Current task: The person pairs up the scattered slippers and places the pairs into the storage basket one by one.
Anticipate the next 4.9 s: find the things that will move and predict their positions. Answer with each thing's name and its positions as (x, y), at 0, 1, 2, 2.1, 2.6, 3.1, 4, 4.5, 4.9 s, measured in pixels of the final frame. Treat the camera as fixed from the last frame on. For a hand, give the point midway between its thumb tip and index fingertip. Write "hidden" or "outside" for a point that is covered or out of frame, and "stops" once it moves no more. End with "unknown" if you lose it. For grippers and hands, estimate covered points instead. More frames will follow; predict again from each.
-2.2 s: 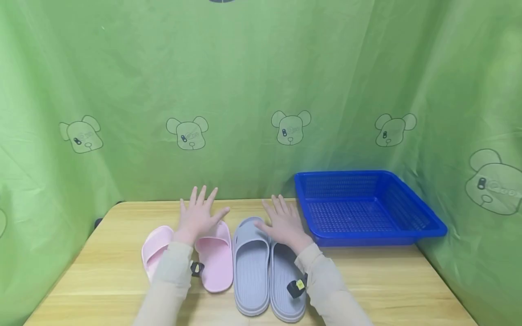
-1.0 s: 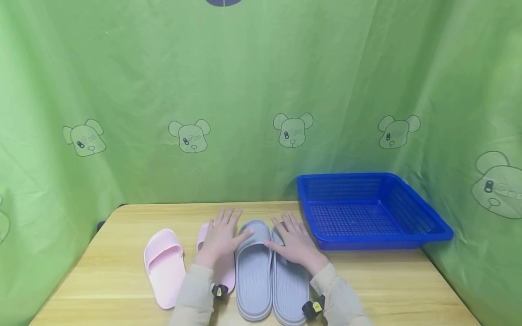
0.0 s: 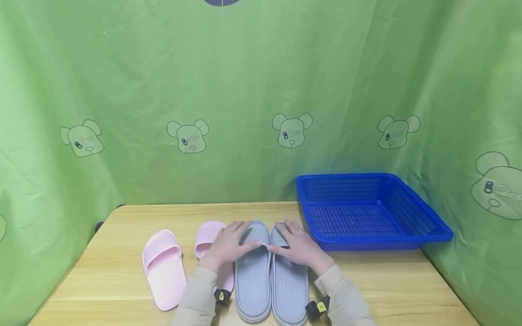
gray slipper: (253, 271) (253, 273) (251, 272) (251, 272) (249, 270) (247, 265) (235, 254) (230, 249) (224, 245)
gray slipper: (290, 273) (289, 275) (289, 274) (289, 273) (288, 271) (284, 267) (278, 255) (277, 246) (280, 238)
left hand: (269, 229) (272, 235) (272, 234) (271, 233) (269, 230) (264, 227) (248, 217) (238, 214) (230, 212)
right hand: (285, 232) (286, 236) (286, 235) (286, 235) (284, 233) (285, 232) (286, 223) (290, 216) (295, 211)

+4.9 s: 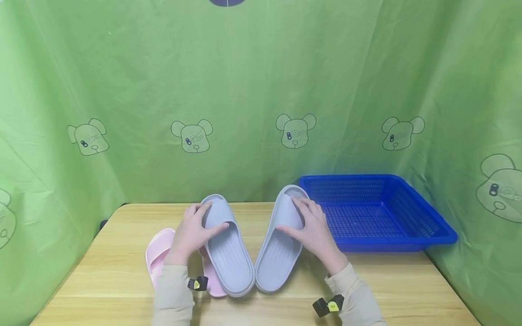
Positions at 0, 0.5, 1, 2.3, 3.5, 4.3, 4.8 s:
gray slipper: (227, 244) (222, 239) (219, 237) (215, 231) (211, 224) (213, 220) (211, 219)
gray slipper: (282, 238) (288, 226) (291, 219) (286, 209) (276, 210) (275, 212) (267, 219)
left hand: (232, 211) (224, 208) (219, 208) (214, 209) (209, 204) stops
right hand: (298, 211) (308, 203) (314, 199) (312, 188) (303, 188) (302, 187) (296, 190)

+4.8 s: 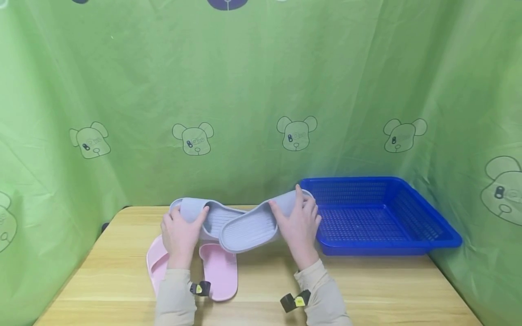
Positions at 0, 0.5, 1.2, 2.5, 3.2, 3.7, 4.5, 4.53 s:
gray slipper: (212, 222) (211, 222) (215, 221) (207, 223) (202, 222) stops
gray slipper: (268, 222) (266, 224) (271, 219) (260, 217) (253, 218) (251, 220) stops
right hand: (297, 192) (297, 195) (303, 192) (291, 197) (281, 208) (279, 214) stops

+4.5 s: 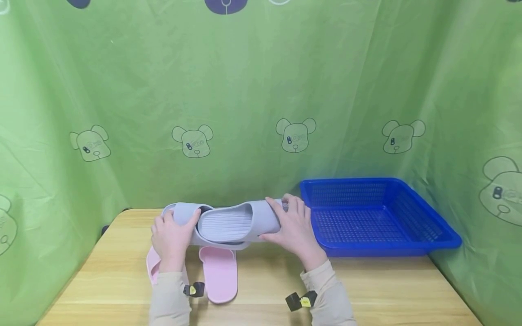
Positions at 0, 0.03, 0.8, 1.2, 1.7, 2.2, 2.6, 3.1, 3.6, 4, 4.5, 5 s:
gray slipper: (201, 225) (201, 225) (203, 225) (203, 224) (205, 224) (208, 225) (209, 226) (213, 226) stops
left hand: (200, 210) (200, 210) (201, 209) (200, 208) (204, 208) (207, 209) (208, 209) (213, 210) stops
right hand: (276, 217) (276, 217) (272, 220) (270, 220) (267, 220) (264, 221) (263, 221) stops

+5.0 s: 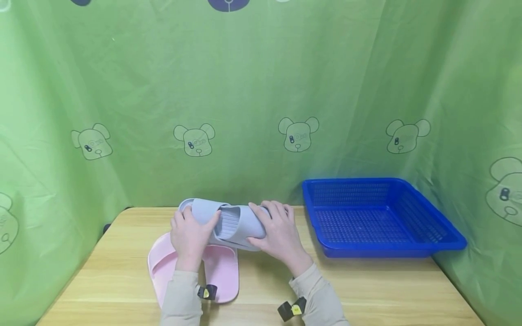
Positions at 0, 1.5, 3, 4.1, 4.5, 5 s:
gray slipper: (217, 224) (219, 224) (236, 216) (246, 209) (251, 207) (259, 203)
gray slipper: (241, 226) (242, 228) (261, 220) (273, 213) (279, 212) (287, 209)
left hand: (218, 209) (219, 209) (234, 206) (235, 206) (240, 208) (245, 209)
right hand: (262, 221) (256, 223) (277, 214) (287, 210) (293, 207) (301, 205)

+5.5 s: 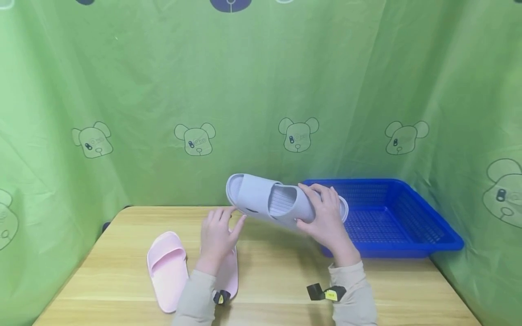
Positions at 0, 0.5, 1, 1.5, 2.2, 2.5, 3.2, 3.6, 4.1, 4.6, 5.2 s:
gray slipper: (268, 199) (278, 196) (288, 195) (299, 193) (307, 194) (312, 192) (319, 192) (322, 194) (329, 195) (337, 196) (347, 197)
gray slipper: (296, 206) (308, 204) (318, 203) (329, 202) (337, 201) (343, 201) (349, 199) (353, 199) (360, 200) (368, 201) (378, 201)
left hand: (254, 212) (268, 218) (278, 223) (289, 229) (300, 233) (306, 235) (319, 243) (331, 252) (336, 257) unknown
right hand: (310, 202) (322, 200) (332, 199) (342, 199) (350, 198) (356, 197) (363, 195) (366, 195) (373, 196) (381, 197) (391, 198)

